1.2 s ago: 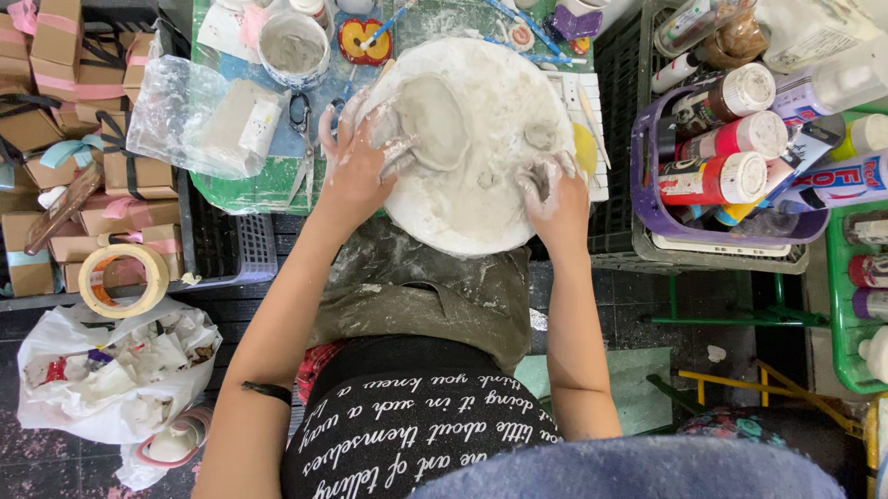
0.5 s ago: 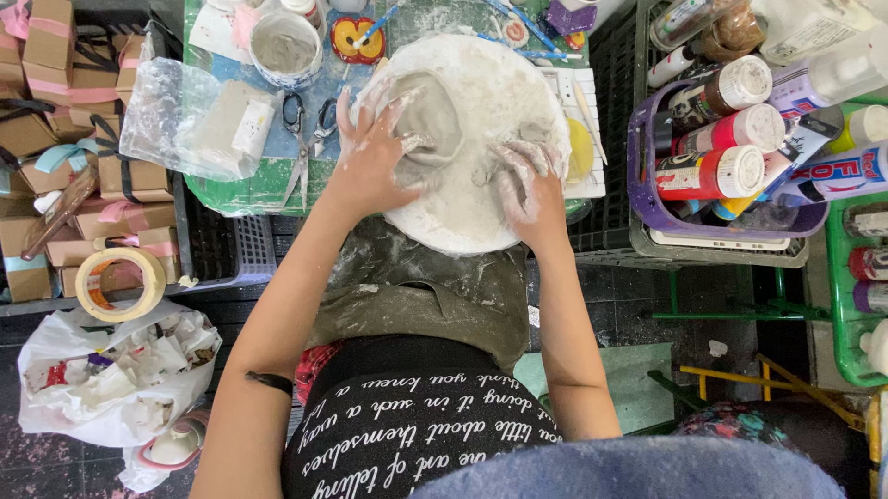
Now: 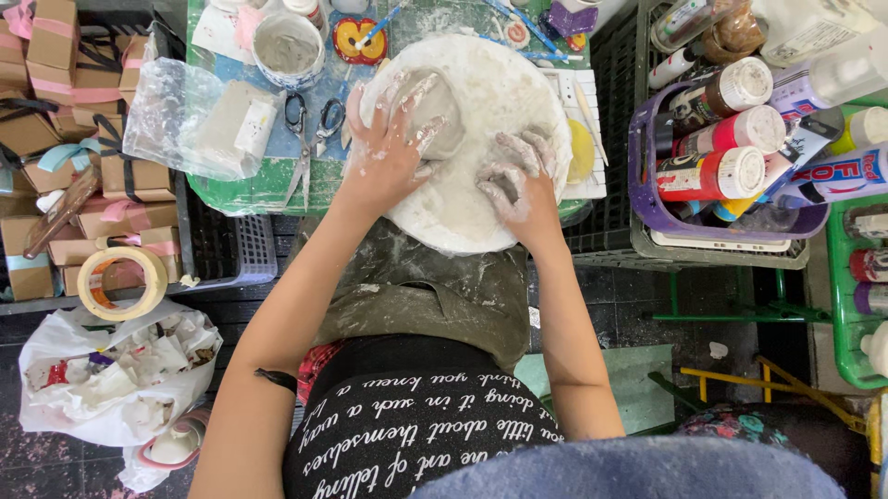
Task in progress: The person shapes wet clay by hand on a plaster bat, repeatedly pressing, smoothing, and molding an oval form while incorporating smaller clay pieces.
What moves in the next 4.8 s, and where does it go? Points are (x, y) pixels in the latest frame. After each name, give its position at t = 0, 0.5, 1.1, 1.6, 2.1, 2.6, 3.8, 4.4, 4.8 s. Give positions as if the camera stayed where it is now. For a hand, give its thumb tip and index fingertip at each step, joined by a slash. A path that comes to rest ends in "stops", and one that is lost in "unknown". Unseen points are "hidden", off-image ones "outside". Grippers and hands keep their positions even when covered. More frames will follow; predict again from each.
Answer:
small clay piece: (488, 180) (504, 184) (454, 212) hidden hidden hidden hidden (497, 189) (472, 195)
left hand: (431, 173)/(434, 121) (425, 164)/(429, 117) (438, 227)/(450, 201) (371, 160)/(442, 128) (451, 194)/(451, 146) (477, 164)/(493, 137) (435, 127)/(486, 105) (461, 195)/(474, 173) (454, 205)/(453, 185)
right hand: (485, 188)/(492, 175) (479, 185)/(487, 176) (460, 223)/(458, 203) (443, 225)/(434, 193) (431, 227)/(455, 146) (489, 172)/(509, 92) (478, 190)/(481, 160) (517, 177)/(514, 167) (480, 204)/(478, 195)

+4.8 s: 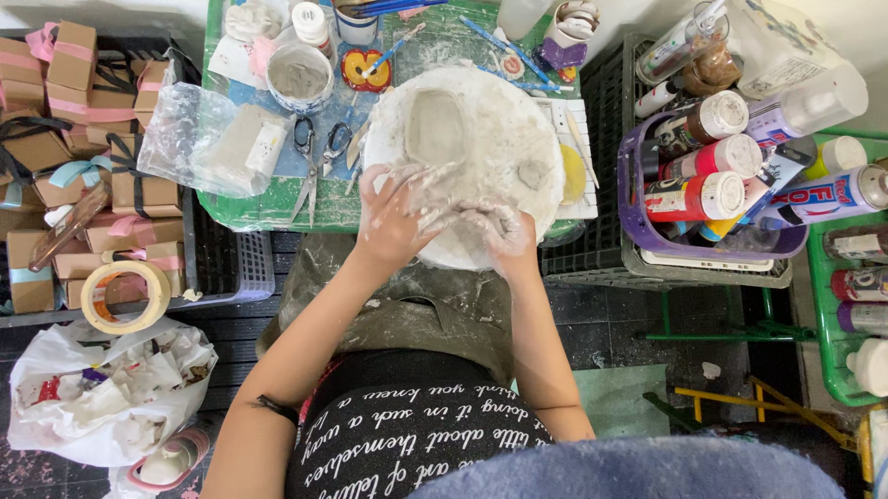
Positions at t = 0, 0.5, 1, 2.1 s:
small clay piece: (465, 211) (452, 220) (462, 200) (436, 198)
left hand: (447, 220)/(447, 200) (422, 226)/(423, 212) (416, 203)/(409, 162) (421, 211)/(412, 177)
right hand: (473, 219)/(471, 211) (442, 229)/(444, 212) (450, 200)/(454, 191) (443, 203)/(449, 189)

